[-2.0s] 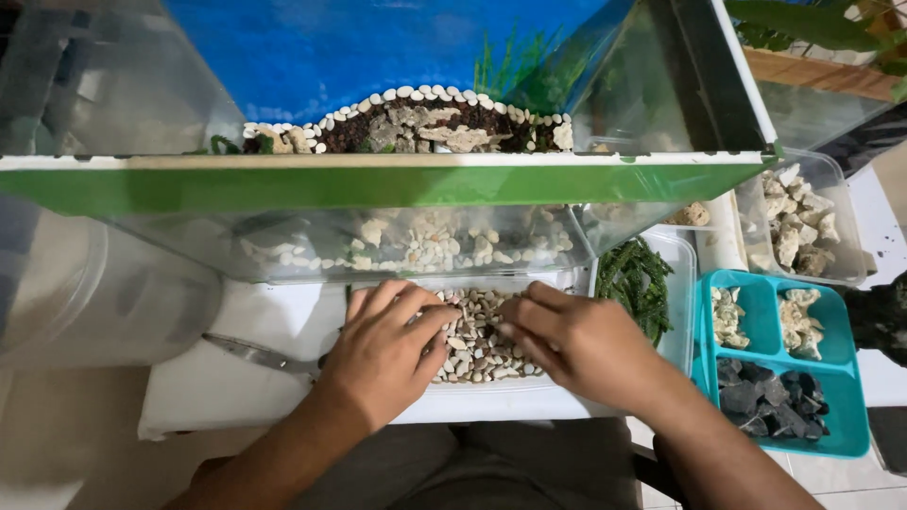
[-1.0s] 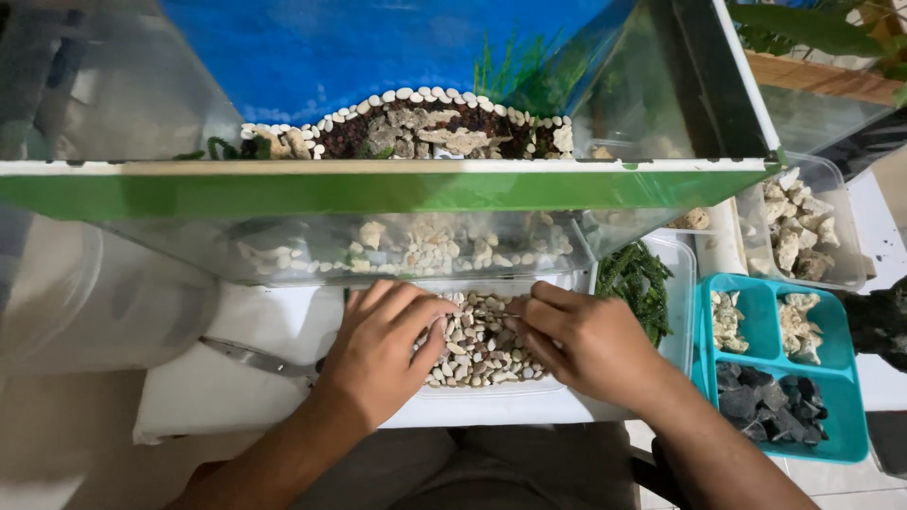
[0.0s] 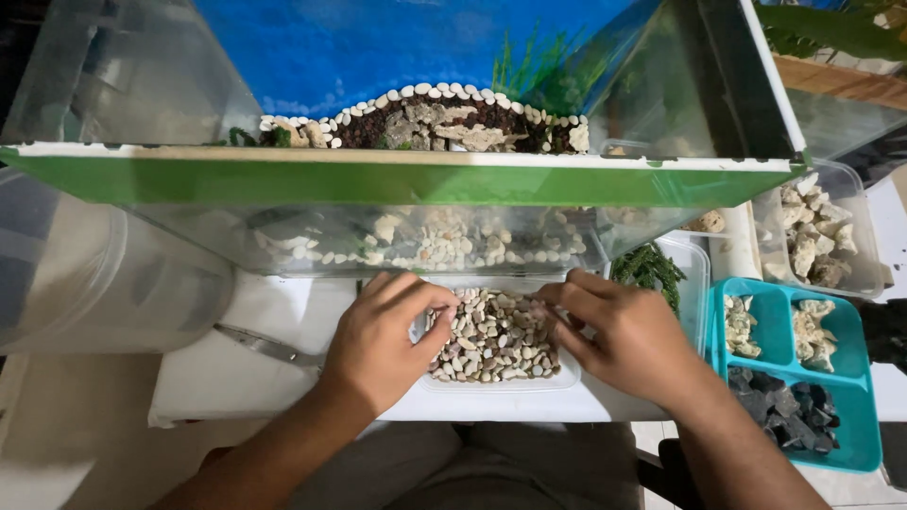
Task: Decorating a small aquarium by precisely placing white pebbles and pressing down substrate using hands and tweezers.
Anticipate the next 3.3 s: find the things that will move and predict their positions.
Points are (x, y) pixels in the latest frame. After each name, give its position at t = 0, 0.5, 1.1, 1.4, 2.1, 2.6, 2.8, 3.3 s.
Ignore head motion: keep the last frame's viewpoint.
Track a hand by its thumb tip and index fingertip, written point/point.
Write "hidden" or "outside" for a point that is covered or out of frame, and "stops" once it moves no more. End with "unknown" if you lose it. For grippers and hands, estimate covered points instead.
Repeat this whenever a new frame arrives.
metal tweezers: (558, 310) (545, 308) (536, 312) (527, 318) (508, 325) stops
right hand: (547, 320)/(544, 306) (536, 322)/(532, 309) (529, 324)/(517, 320) (526, 336)/(515, 323) (507, 336)/(511, 314) (503, 339)/(508, 317) stops

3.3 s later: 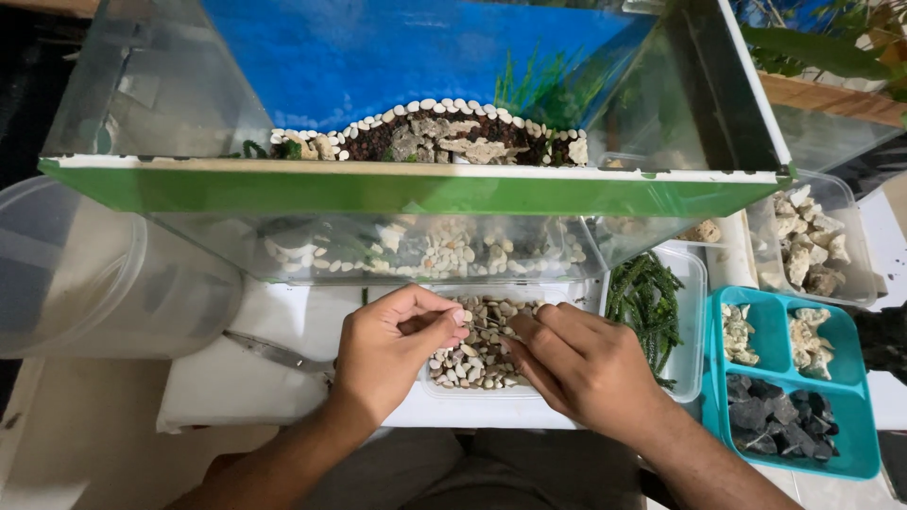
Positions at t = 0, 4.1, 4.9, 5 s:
metal tweezers: (507, 329) hidden (558, 327) (558, 325)
left hand: (462, 318)/(455, 318) (452, 317)/(448, 309) (455, 335)/(454, 335) (454, 335)/(458, 322)
right hand: (506, 346)/(512, 325) (414, 124)/(403, 117) (549, 342)/(540, 322) (546, 340)/(541, 319)

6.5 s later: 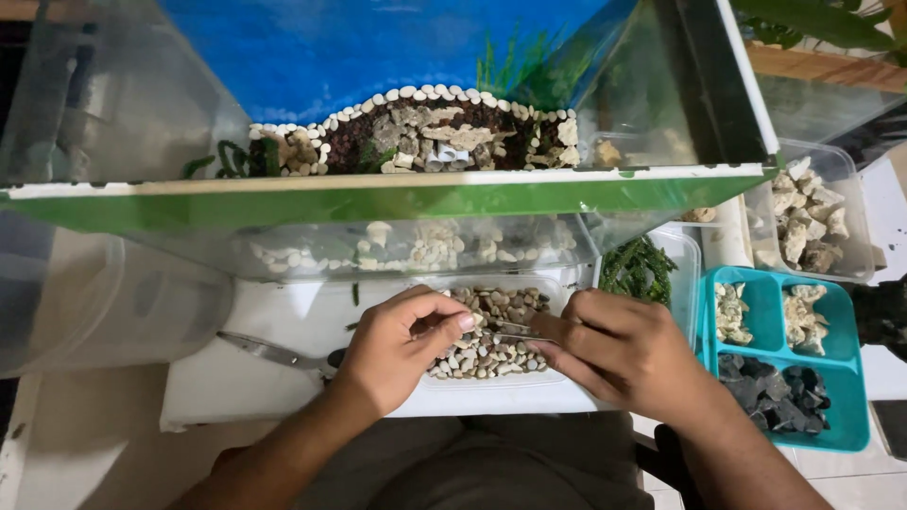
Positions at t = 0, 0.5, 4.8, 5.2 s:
metal tweezers: (522, 333) (513, 342) hidden (479, 119)
left hand: (466, 320)/(471, 319) (473, 335)/(467, 337) (426, 298)/(429, 307) (435, 315)/(434, 315)
right hand: (532, 349)/(552, 340) (522, 355)/(521, 332) (406, 129)/(392, 131) (518, 147)/(529, 148)

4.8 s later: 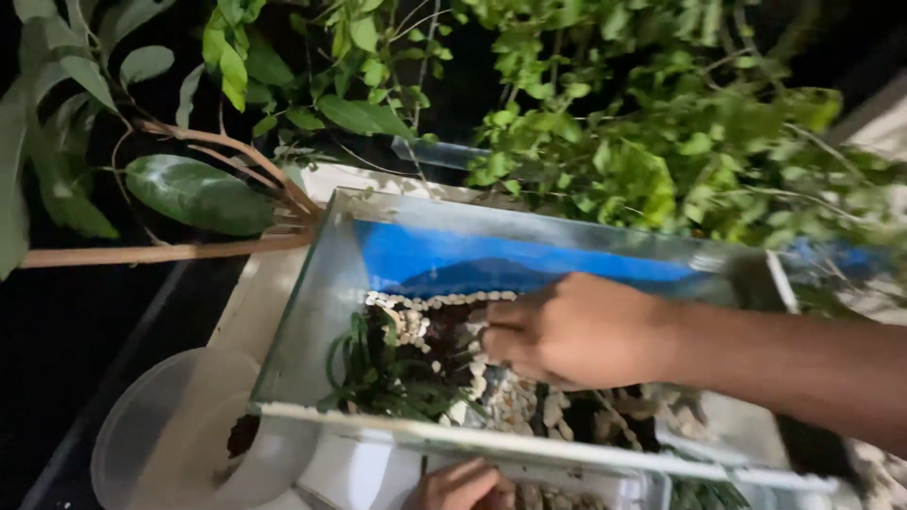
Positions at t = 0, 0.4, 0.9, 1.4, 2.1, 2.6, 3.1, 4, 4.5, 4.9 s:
metal tweezers: hidden (647, 444) outside outside outside outside outside outside outside outside
left hand: (502, 492)/(505, 503) outside outside/(530, 507) outside outside outside outside outside outside outside
right hand: (529, 355)/(517, 355) (674, 469)/(691, 485) outside outside outside outside outside outside outside outside

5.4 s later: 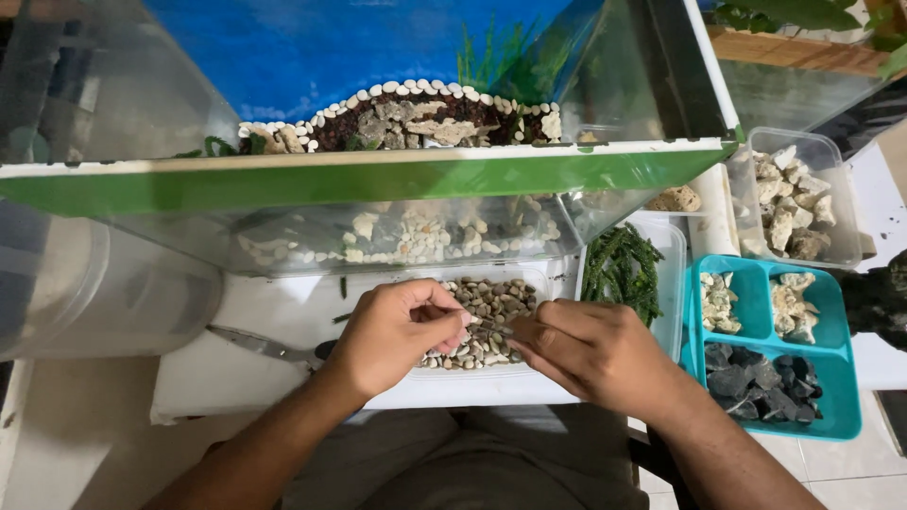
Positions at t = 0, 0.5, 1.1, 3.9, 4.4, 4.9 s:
right hand: (514, 340)/(532, 348) (515, 342)/(515, 321) (517, 342)/(520, 327) (339, 170)/(374, 164) (355, 177)/(376, 173) (331, 162)/(356, 152)

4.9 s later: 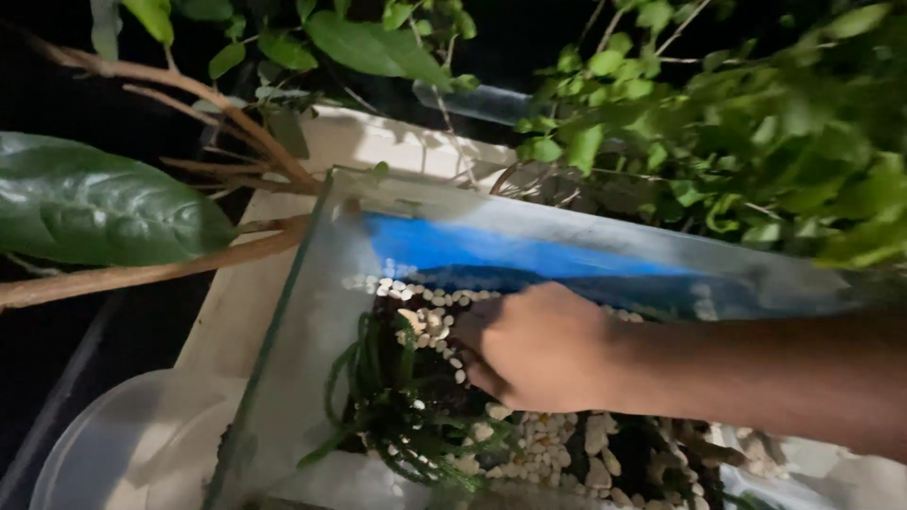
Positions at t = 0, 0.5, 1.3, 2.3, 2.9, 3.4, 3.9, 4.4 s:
right hand: (479, 370)/(503, 355) (553, 417)/(541, 372) outside outside outside outside outside outside

